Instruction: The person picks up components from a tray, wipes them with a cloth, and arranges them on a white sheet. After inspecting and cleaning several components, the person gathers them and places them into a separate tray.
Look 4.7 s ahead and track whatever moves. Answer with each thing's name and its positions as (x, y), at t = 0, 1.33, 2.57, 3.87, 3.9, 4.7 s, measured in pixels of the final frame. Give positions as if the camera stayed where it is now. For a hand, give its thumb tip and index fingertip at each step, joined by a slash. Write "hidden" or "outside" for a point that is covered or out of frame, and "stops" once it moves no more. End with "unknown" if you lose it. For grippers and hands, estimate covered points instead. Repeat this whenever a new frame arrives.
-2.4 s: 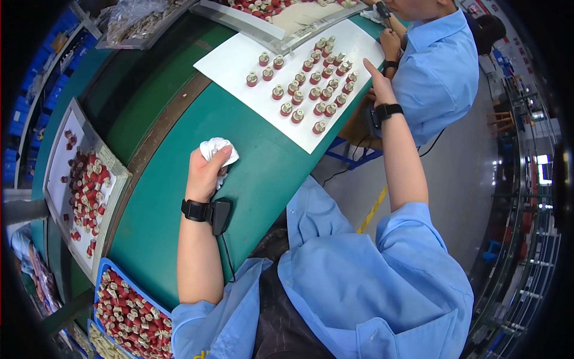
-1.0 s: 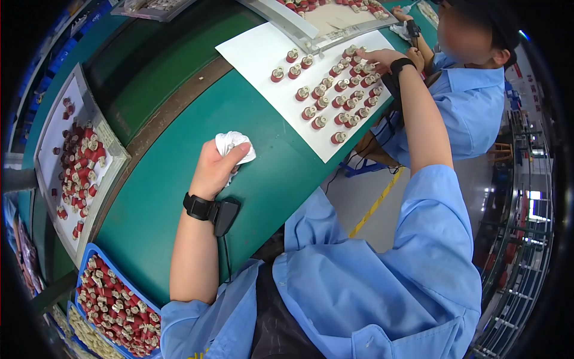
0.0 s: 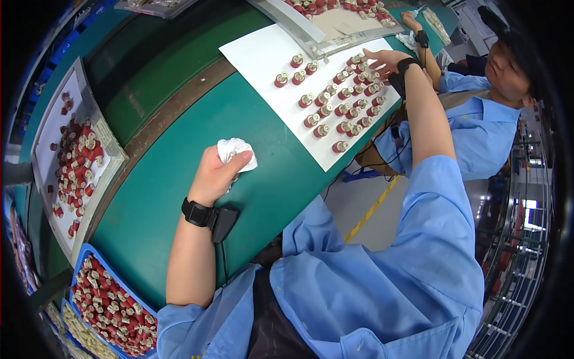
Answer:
right hand: (361, 51)/(370, 65) (345, 55)/(358, 57) (366, 71)/(377, 80) (368, 128)/(382, 106) (360, 135)/(376, 110) (301, 124)/(316, 89)

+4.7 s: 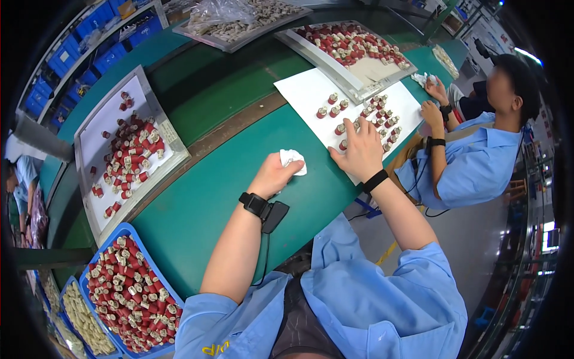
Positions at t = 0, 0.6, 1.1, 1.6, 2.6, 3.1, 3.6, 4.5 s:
crumpled white cloth: (292, 162) (292, 159) (293, 158) (295, 160) (294, 159) (296, 159) (304, 154) hidden
bunch of red and cream components: (352, 135) (348, 133) (348, 128) (350, 126) (356, 118) (410, 127) (298, 156) (128, 136)
left hand: (301, 163)/(301, 165) (302, 160)/(301, 163) (301, 160)/(301, 162) (304, 160)/(301, 165) (303, 160)/(301, 163) (304, 161)/(304, 164) (309, 157)/(311, 154) (312, 147)/(318, 140)
right hand: (336, 148)/(347, 120) (335, 139)/(349, 119) (335, 131)/(352, 115) (335, 128)/(351, 119) (343, 113)/(351, 116) (425, 103)/(411, 113) (311, 106)/(300, 131) (117, 111)/(126, 122)

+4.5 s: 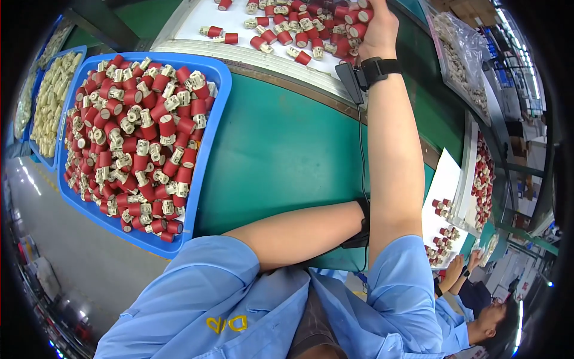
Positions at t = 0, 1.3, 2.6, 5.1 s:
crumpled white cloth: hidden hidden (409, 213) (392, 211)
bunch of red and cream components: (436, 258) (436, 258) (436, 258) (427, 249)
left hand: (403, 208)/(409, 207) (401, 197)/(410, 203) (404, 214)/(402, 209) (395, 221)/(390, 217)
right hand: outside/(362, 6) outside (442, 249)/(441, 238) (426, 243)/(438, 249)

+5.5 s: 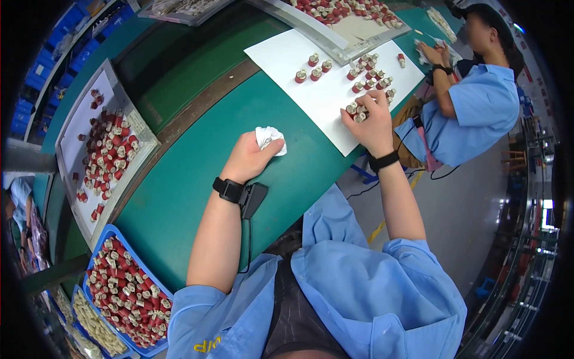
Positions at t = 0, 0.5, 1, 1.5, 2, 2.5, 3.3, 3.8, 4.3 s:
bunch of red and cream components: (358, 110) (144, 157) hidden hidden hidden hidden hidden hidden hidden
bunch of red and cream components: (376, 82) (376, 82) (376, 82) (376, 82) (376, 82) (372, 79) (389, 83) (185, 120) (113, 146)
left hand: (281, 141)/(280, 144) (283, 144)/(287, 129) (297, 134)/(300, 113) (282, 139)/(284, 137) (274, 141)/(272, 144) (276, 142)/(274, 146) (282, 141)/(280, 144) (291, 135)/(292, 123) (293, 133)/(292, 117)
right hand: (346, 108)/(359, 100) (155, 129)/(169, 133) (97, 103)/(100, 104) (269, 148)/(260, 136) (373, 106)/(394, 79) (365, 84)/(374, 65) (377, 81)/(383, 76) (175, 132)/(178, 119) (95, 136)/(99, 145)

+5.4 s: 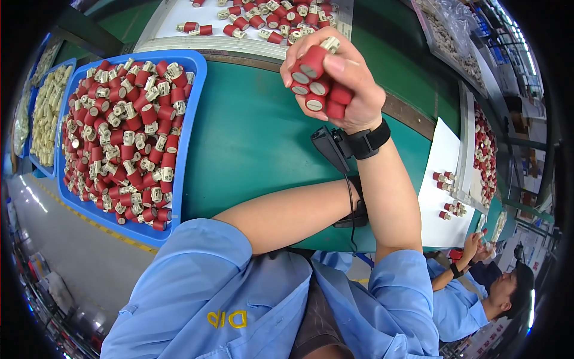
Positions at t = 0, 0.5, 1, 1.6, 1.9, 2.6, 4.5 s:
bunch of red and cream components: (319, 81) (282, 126) (274, 126) hidden hidden hidden hidden
left hand: (396, 186)/(403, 192) (389, 192)/(397, 194) (386, 215)/(397, 211) (411, 221)/(426, 208) (408, 219)/(421, 206) (392, 206)/(389, 201) (393, 206)/(387, 202)
right hand: (334, 71)/(305, 57) (267, 146)/(263, 98) (272, 130)/(258, 110) outside outside (424, 222)/(435, 213) (446, 201)/(451, 206)

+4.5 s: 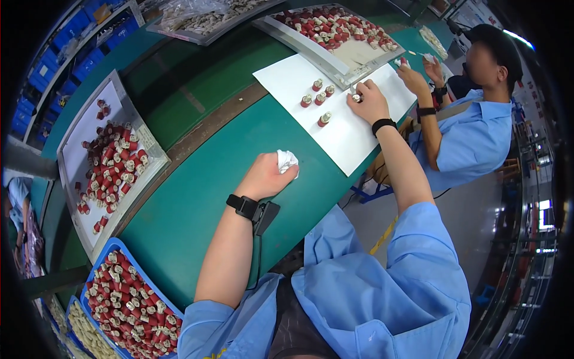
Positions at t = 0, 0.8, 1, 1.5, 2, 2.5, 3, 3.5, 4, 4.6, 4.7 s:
crumpled white cloth: (287, 162) (297, 159) (299, 158) (297, 155) (295, 153) (293, 154) (294, 154) (298, 151) stops
bunch of red and cream components: (357, 94) (191, 131) (118, 127) hidden hidden hidden hidden hidden hidden hidden hidden
bunch of red and cream components: (317, 94) (317, 94) (317, 94) (317, 94) (317, 94) (315, 94) (312, 97) (308, 93) (143, 123) hidden hidden
left hand: (296, 168)/(292, 170) (305, 162)/(305, 152) (312, 159)/(311, 139) (306, 161)/(306, 152) (301, 165)/(298, 165) (299, 164)/(295, 166) (299, 164)/(295, 164) (301, 164)/(296, 165) (308, 158)/(309, 147) (312, 162)/(308, 158) (306, 163)/(301, 162)
right hand: (349, 96)/(358, 91) (177, 102)/(183, 119) (102, 106)/(120, 115) (166, 114)/(158, 116) (329, 103)/(327, 98) (307, 99)/(317, 71) (305, 101)/(311, 89) (298, 96)/(301, 88) (131, 135)/(140, 130) (153, 96)/(147, 98) (185, 88)/(175, 95)

